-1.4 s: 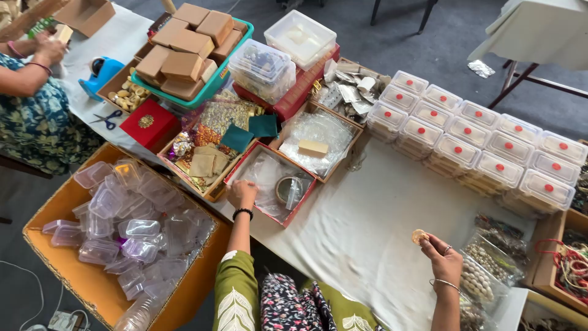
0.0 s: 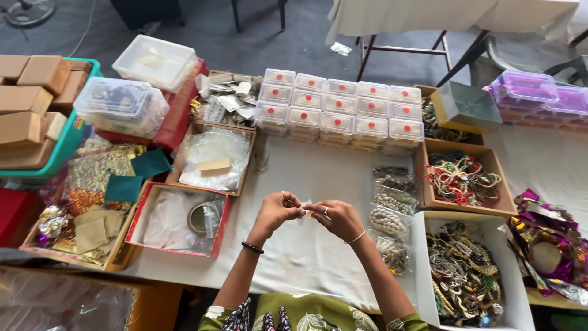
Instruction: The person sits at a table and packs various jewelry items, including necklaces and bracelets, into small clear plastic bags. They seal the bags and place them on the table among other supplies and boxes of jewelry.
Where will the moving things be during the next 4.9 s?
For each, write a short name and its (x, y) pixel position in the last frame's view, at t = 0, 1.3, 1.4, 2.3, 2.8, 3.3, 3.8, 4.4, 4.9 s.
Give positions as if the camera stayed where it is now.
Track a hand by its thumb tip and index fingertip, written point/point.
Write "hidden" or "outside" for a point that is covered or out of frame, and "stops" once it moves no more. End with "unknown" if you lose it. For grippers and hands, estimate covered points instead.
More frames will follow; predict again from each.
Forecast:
small gold jewelry piece: (311, 214) (321, 216) (321, 215) (324, 201) (324, 199) hidden hidden (323, 205) (326, 208)
small clear plastic bag: (304, 207) (302, 190) (306, 192) (319, 199) (320, 200) (324, 198) (323, 202) (321, 200) (325, 207)
left hand: (302, 211)/(298, 207) (313, 203)/(314, 195) (317, 208)/(318, 196) (322, 217)/(320, 192) (327, 212)/(323, 195) (328, 207)/(324, 192) (329, 207)/(324, 197) (325, 213)/(323, 202) (324, 211)/(320, 202)
right hand: (312, 216)/(306, 208) (322, 217)/(313, 198) (319, 219)/(324, 214) (330, 204)/(329, 197) (326, 203)/(326, 196) (341, 210)/(326, 199) (332, 204)/(340, 188) (335, 206)/(331, 198) (329, 216)/(336, 209)

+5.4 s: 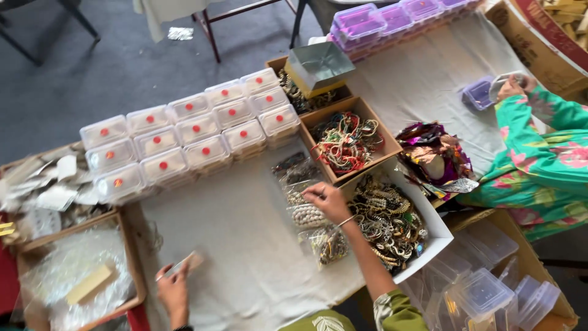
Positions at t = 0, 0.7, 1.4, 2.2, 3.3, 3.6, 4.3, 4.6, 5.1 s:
small gold jewelry piece: (194, 261) (185, 260) (176, 259) stops
small clear plastic bag: (187, 264) (180, 262) (173, 261) stops
thin pale beaded strand: hidden (346, 142) (261, 210) (243, 237) (239, 241) (241, 245) (213, 270) (192, 287) (195, 274)
left hand: (186, 263)/(170, 267) (190, 252)/(178, 250) (219, 221)/(239, 211) (213, 241)/(242, 223) (252, 243)/(249, 233) (249, 253)/(247, 243) (203, 280)/(185, 271) (190, 286)/(182, 276) outside
right hand: (306, 196)/(305, 192) (355, 136)/(358, 135) (283, 193)/(284, 191) (259, 251)/(242, 210) (252, 242)/(238, 224) (253, 251)/(234, 240) (218, 265)/(222, 261) (210, 273)/(206, 273) (198, 271)/(198, 275)

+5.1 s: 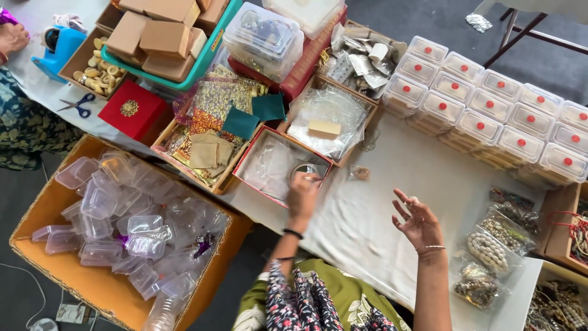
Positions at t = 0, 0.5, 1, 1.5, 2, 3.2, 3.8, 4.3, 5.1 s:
thin pale beaded strand: (411, 201) (418, 194) (427, 196) (442, 206) (441, 220) (447, 211) (432, 218) (441, 225) (459, 224)
small clear plastic bag: hidden hidden hidden hidden (359, 181) (437, 210) (429, 212) (445, 225) (450, 223)
left hand: (318, 182)/(317, 179) (283, 179)/(283, 181) (283, 184)/(281, 185) (287, 189)/(284, 184) (359, 191)/(355, 188) (438, 219)/(435, 214) (449, 237)/(446, 233) (439, 251)/(471, 226) (450, 238)/(451, 215)
right hand: (417, 202)/(411, 204) (415, 197)/(415, 194) (422, 199)/(418, 190) (434, 208)/(433, 201) (435, 224)/(428, 214) (435, 215)/(443, 206) (433, 215)/(423, 211) (428, 224)/(439, 215) (452, 234)/(455, 232)

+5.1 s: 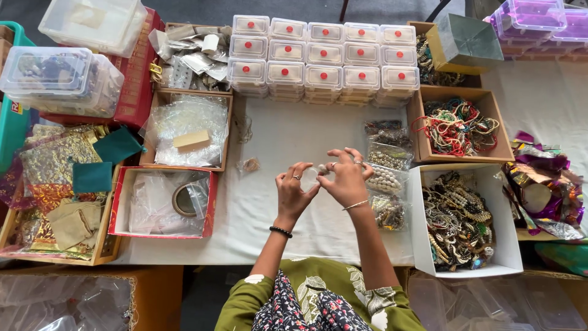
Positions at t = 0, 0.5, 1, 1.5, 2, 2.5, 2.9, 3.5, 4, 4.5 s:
thin pale beaded strand: (321, 169) (318, 169) (315, 168) (312, 168) (285, 165) (264, 163) (270, 160) stops
small clear plastic bag: (312, 172) (312, 174) (311, 164) (312, 161) (318, 167) (264, 162) stops
dark green beaded necklace: hidden hidden hidden hidden hidden hidden hidden (477, 103) (382, 125) (336, 154)
left hand: (320, 185)/(310, 165) (324, 177)/(312, 163) (304, 166)/(306, 166) (315, 171)/(308, 157) (313, 170)/(310, 166) (260, 159)/(256, 162) (269, 175)/(259, 165) (270, 176)/(273, 172) (358, 160)/(355, 134) (326, 153)/(326, 161)
right hand: (320, 181)/(322, 177) (313, 181)/(318, 174) (319, 168)/(324, 155) (322, 169)/(322, 162) (326, 167)/(327, 163) (399, 140)/(396, 136) (424, 104)/(427, 95) (487, 81)/(488, 83) (397, 130)/(397, 122) (353, 140)/(349, 140)

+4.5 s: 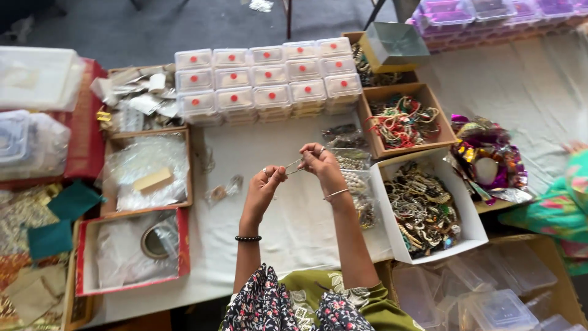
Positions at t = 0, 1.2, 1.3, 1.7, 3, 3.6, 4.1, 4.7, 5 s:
dark green beaded necklace: (293, 167) (289, 195) (285, 191) (271, 184) (278, 190) (281, 190) (276, 191) (336, 182) (328, 175)
left hand: (282, 169)/(286, 176) (278, 189)/(293, 196) (270, 185)/(287, 189) (256, 182)/(269, 174) (283, 196)/(284, 189) (276, 192)/(272, 188) (273, 190)/(267, 188) (88, 269)/(63, 270) (118, 255)/(107, 254)
right hand: (306, 151)/(303, 152) (309, 163)/(308, 156) (309, 162)/(309, 156) (295, 181)/(284, 169) (286, 194)/(274, 179) (288, 191)/(286, 185) (283, 186)/(277, 188) (333, 181)/(340, 171) (326, 179)/(333, 170)

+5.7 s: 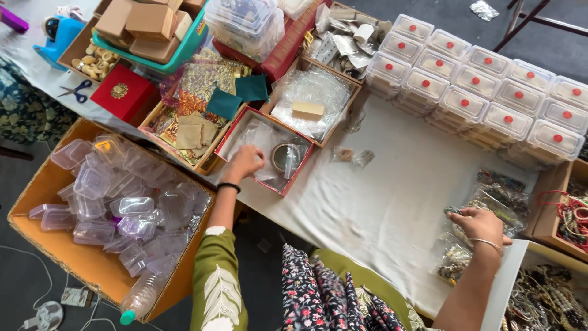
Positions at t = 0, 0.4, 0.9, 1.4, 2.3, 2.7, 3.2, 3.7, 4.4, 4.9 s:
dark green beaded necklace: (451, 211) (439, 210) (446, 193) (444, 191) (434, 195) (428, 191) (411, 181) (420, 182) hidden hidden
small clear plastic bag: hidden (335, 145) (429, 182) (414, 173) (425, 184) (426, 183) (415, 177) (414, 172) stops
left hand: (262, 166)/(264, 163) (329, 135)/(325, 132) (427, 168)/(423, 165) (407, 166)/(413, 152) (422, 199)/(421, 194) (424, 196)/(426, 194) (406, 179)/(408, 180) (413, 180)/(411, 177) (410, 178)/(412, 177) (417, 180)/(413, 174)
right hand: (447, 215)/(459, 212) (440, 208)/(451, 192) (457, 193)/(456, 184) (434, 189)/(435, 182) (428, 201)/(449, 172) (425, 194)/(439, 172) (418, 185)/(433, 179) (416, 190)/(427, 176) (438, 185)/(441, 180) (423, 183)/(425, 181)

